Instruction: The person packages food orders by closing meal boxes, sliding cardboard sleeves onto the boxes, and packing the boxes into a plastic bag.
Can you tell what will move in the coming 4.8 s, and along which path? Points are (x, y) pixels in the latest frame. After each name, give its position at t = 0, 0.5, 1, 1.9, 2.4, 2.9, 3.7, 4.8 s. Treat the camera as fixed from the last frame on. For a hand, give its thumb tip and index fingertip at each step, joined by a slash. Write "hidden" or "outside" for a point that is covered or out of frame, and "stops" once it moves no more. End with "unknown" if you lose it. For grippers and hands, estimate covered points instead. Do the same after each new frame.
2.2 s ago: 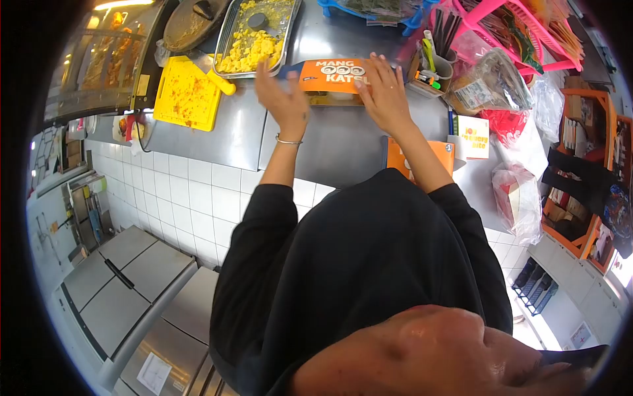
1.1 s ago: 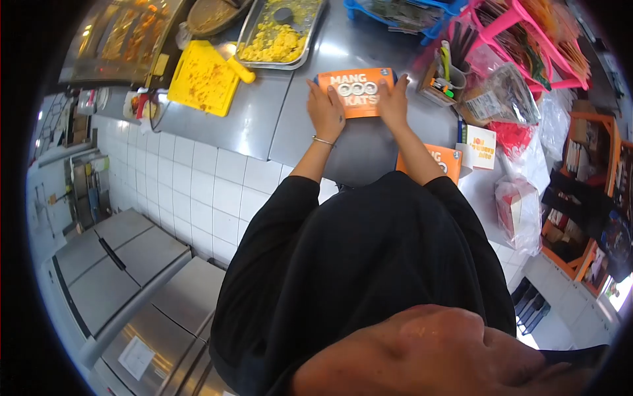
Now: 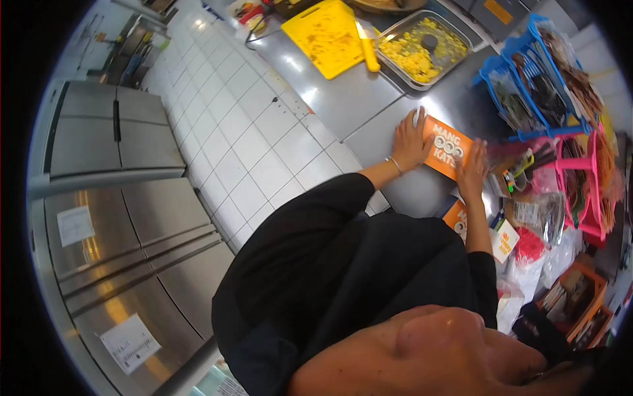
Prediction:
left hand: (435, 140)/(430, 117) (433, 168)/(455, 147) (438, 170)/(456, 165) (440, 169)/(452, 164) (440, 169)/(455, 165) (439, 167)/(456, 164) (433, 168)/(452, 160) (435, 215)/(437, 199)
right hand: (457, 158)/(476, 141) (451, 181)/(455, 154) (477, 188)/(480, 177) (550, 249)/(548, 250) (550, 240)/(546, 237) (533, 247)/(536, 251) (446, 172)/(453, 175) (525, 281)/(534, 276)

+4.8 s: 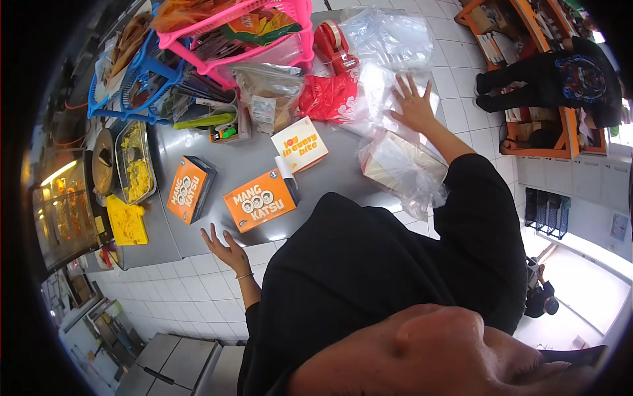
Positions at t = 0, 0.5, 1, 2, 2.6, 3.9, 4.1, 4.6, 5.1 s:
clear plastic bag: (386, 99) (384, 101) (416, 28) (278, 280) (233, 296) (266, 255) (263, 255) (242, 267) (207, 252)
white paper receipt: (284, 167) (284, 167) (284, 167) (284, 167) (284, 167) (336, 189) (333, 186) (339, 178) (343, 175)
left hand: (223, 232)/(211, 224) (223, 227)/(212, 218) (297, 181)/(301, 164) (263, 289)/(265, 283) (220, 297)/(204, 292) (249, 259)/(250, 253) (249, 257)/(249, 250) (226, 266)/(225, 264) (183, 264)/(188, 250)
right hand: (392, 109)/(393, 92) (403, 97)/(405, 93) (484, 25)/(495, 26) (303, 264)/(308, 264) (250, 300)/(253, 294) (343, 197)/(351, 188) (345, 200)/(338, 186) (345, 183)/(344, 166) (231, 254)/(217, 250)

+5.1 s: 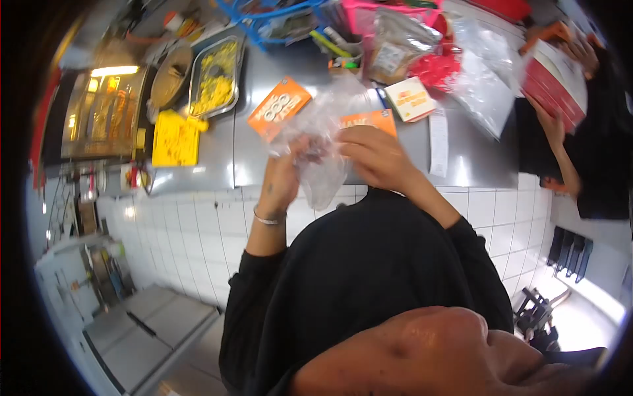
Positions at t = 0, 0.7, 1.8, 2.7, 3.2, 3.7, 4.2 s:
clear plastic bag: (321, 144) (362, 132) (454, 121) stops
left hand: (297, 139)/(305, 130) (300, 135)/(304, 94) (446, 99)/(460, 87) (442, 96)/(457, 77) (442, 101)/(451, 89) (444, 94)/(454, 72) (454, 79)/(466, 59)
right hand: (359, 147)/(349, 134) (411, 163)/(393, 143) (469, 71)/(470, 69) (464, 75)/(461, 70) (467, 69)/(466, 68) (479, 53)/(477, 54) (510, 85)/(514, 81)

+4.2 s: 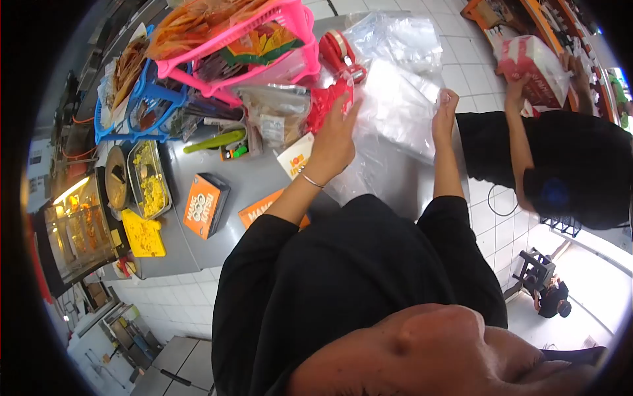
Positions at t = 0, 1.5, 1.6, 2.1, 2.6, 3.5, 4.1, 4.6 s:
orange Mang Katsu meal box: (269, 211) (269, 211) (269, 211) (258, 229) (214, 287) (243, 241) (244, 244) (253, 250)
clear plastic carrier bag: (398, 107) (243, 267) (239, 265) (238, 265) (255, 238) (268, 218) (270, 214) (266, 224)
left hand: (347, 134)/(356, 102) (214, 309)/(193, 290) (215, 311)/(193, 289) (217, 308)/(198, 281) (234, 277)/(215, 251) (253, 285)/(233, 269) (243, 276)/(226, 257) (238, 270)/(223, 250)
right hand: (436, 96)/(442, 86) (240, 285)/(214, 278) (260, 239)/(226, 228) (273, 247)/(237, 201) (247, 309)/(192, 260) (263, 240)/(233, 233) (259, 258)/(245, 238) (213, 213)/(176, 207)

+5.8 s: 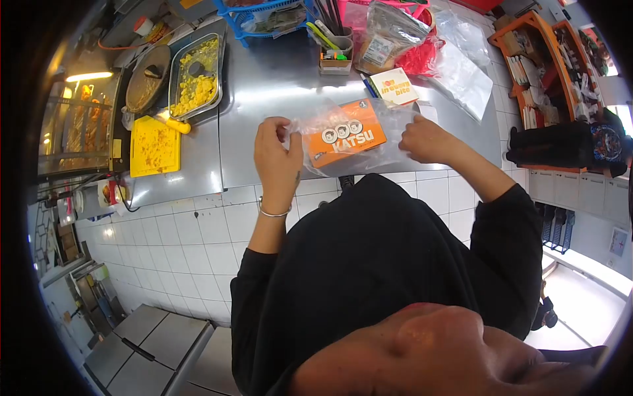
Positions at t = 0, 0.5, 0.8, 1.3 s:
orange Mang Katsu meal box: (343, 133) (345, 113) (340, 113) (338, 122)
small white 'joy in every bite' box: (394, 87) (394, 87) (382, 80) (320, 85)
clear plastic carrier bag: (346, 137) (341, 113) (337, 115) (330, 131)
left hand: (286, 131)/(291, 125) (286, 107)/(298, 94) (285, 112)/(296, 100) (266, 109)/(292, 97)
right hand: (411, 159)/(404, 140) (413, 70)/(412, 67) (386, 97)/(402, 89) (351, 93)/(356, 62)

